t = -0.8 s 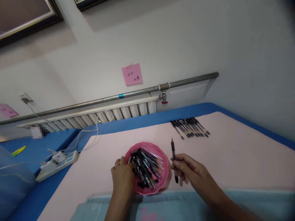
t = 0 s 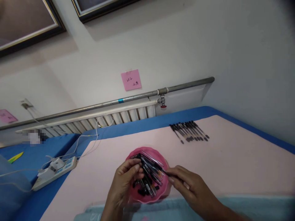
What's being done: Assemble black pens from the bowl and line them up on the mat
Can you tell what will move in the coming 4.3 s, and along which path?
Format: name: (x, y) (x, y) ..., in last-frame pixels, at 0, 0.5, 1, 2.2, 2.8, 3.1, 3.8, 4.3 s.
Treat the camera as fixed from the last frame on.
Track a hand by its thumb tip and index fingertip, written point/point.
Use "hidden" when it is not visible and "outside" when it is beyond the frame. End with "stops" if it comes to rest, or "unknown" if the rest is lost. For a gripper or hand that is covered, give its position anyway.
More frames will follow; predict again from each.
black gel pen: (171, 176) (166, 179) (167, 179) (165, 181) (166, 181) (166, 181) (170, 179) (167, 176)
left hand: (141, 164)/(140, 160) (146, 168)/(147, 165) (149, 167)/(145, 166) (148, 163)/(149, 169) (148, 163)/(149, 164) (150, 165)/(150, 167) (138, 161)/(139, 163) (139, 174)/(142, 177)
right hand: (169, 177)/(162, 174) (168, 181)/(159, 177) (170, 182)/(159, 174) (164, 181)/(160, 183) (164, 181)/(159, 182) (164, 182)/(159, 181) (165, 179)/(162, 182) (166, 177)/(162, 178)

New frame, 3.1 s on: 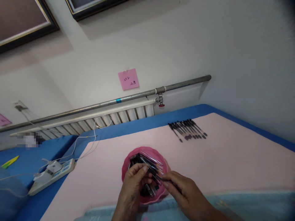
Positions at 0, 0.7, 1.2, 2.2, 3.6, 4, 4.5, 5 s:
black gel pen: (165, 180) (170, 178) (166, 176) (167, 181) (153, 177) (167, 139) (173, 134) (173, 132)
left hand: (149, 165)/(149, 167) (137, 161)/(138, 163) (138, 174)/(141, 178) (141, 173)/(143, 167) (147, 168)/(141, 163) (147, 164)/(144, 160) (146, 164)/(146, 162) (135, 159)/(135, 158)
right hand: (164, 181)/(159, 181) (165, 178)/(162, 182) (165, 176)/(161, 178) (165, 180)/(159, 179) (169, 190)/(160, 188) (176, 146)/(176, 151) (179, 139)/(177, 141) (179, 137)/(178, 141)

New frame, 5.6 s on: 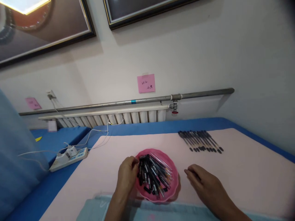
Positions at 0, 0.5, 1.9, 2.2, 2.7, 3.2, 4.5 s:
black ink refill: hidden hidden hidden hidden (156, 165) (171, 166) (202, 160)
left hand: (137, 164)/(140, 164) (145, 169)/(151, 170) (147, 172)/(142, 170) (147, 171)/(144, 172) (155, 167)/(156, 174) (169, 170)/(169, 176) (168, 175)/(172, 173)
right hand: (186, 170)/(190, 179) (180, 177)/(171, 167) (172, 193)/(160, 185) (172, 193)/(162, 188) (167, 184)/(162, 181) (169, 181)/(171, 180) (196, 160)/(197, 163)

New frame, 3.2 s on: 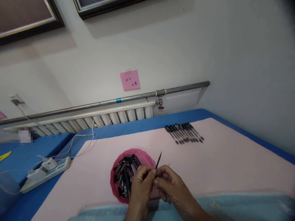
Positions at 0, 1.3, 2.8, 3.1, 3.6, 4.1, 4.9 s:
black ink refill: (158, 163) (185, 154) (175, 158) (174, 160) (186, 168) (186, 169) (184, 172)
clear pen barrel: hidden (151, 171) (123, 160) (128, 166) (113, 164) hidden hidden
left hand: (156, 168)/(156, 174) (155, 174)/(159, 170) (126, 158)/(127, 158) (129, 158)/(133, 158) (115, 155)/(118, 155) (140, 171)/(135, 173) (137, 170)/(139, 162)
right hand: (155, 180)/(157, 178) (179, 155)/(181, 158) (182, 148)/(186, 151) (181, 149)/(185, 152) (180, 151)/(183, 152) (177, 151)/(181, 153) (176, 151)/(180, 155)

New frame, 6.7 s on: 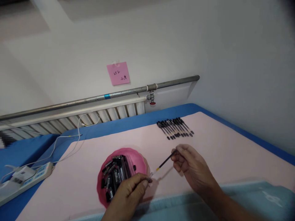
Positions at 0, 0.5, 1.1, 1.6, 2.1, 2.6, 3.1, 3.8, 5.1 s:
black ink refill: (166, 160) (166, 160) (167, 161) (155, 169) hidden hidden hidden hidden hidden
clear pen barrel: (146, 180) (146, 180) (146, 181) (144, 182) (102, 163) (98, 163) (101, 161) (107, 159) (105, 160)
small black pen end plug: (135, 168) (135, 168) (135, 168) (135, 168) (135, 168) (130, 163) (125, 159) (119, 165) (119, 161)
left hand: (149, 179)/(154, 183) (148, 179)/(154, 183) (149, 180)/(154, 183) (150, 179)/(153, 186) (102, 159)/(104, 154) (93, 158)/(96, 153) (97, 157)/(100, 153) (107, 157)/(105, 154) (113, 157)/(112, 160)
right hand: (177, 146)/(178, 149) (177, 145)/(178, 149) (176, 146)/(178, 149) (167, 156)/(163, 156) (156, 165)/(152, 169) (133, 165)/(134, 170) (126, 159)/(122, 161) (122, 165)/(121, 166) (122, 164)/(118, 161)

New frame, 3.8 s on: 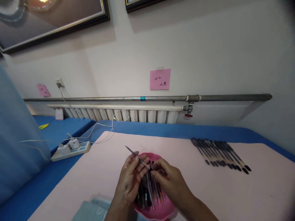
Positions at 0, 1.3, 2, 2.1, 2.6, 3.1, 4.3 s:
clear pen barrel: (139, 158) (138, 159) (139, 159) (139, 159) (140, 158) (147, 162) (161, 160)
left hand: (140, 157)/(137, 152) (147, 159)/(145, 162) (147, 161)/(145, 164) (148, 161)/(146, 164) (148, 162)/(147, 164) (152, 166)/(152, 168) (139, 177)/(139, 174)
right hand: (155, 171)/(153, 171) (154, 170)/(150, 166) (155, 170)/(148, 165) (154, 172)/(147, 168) (154, 173)/(149, 174) (154, 172)/(147, 166) (159, 163)/(159, 165)

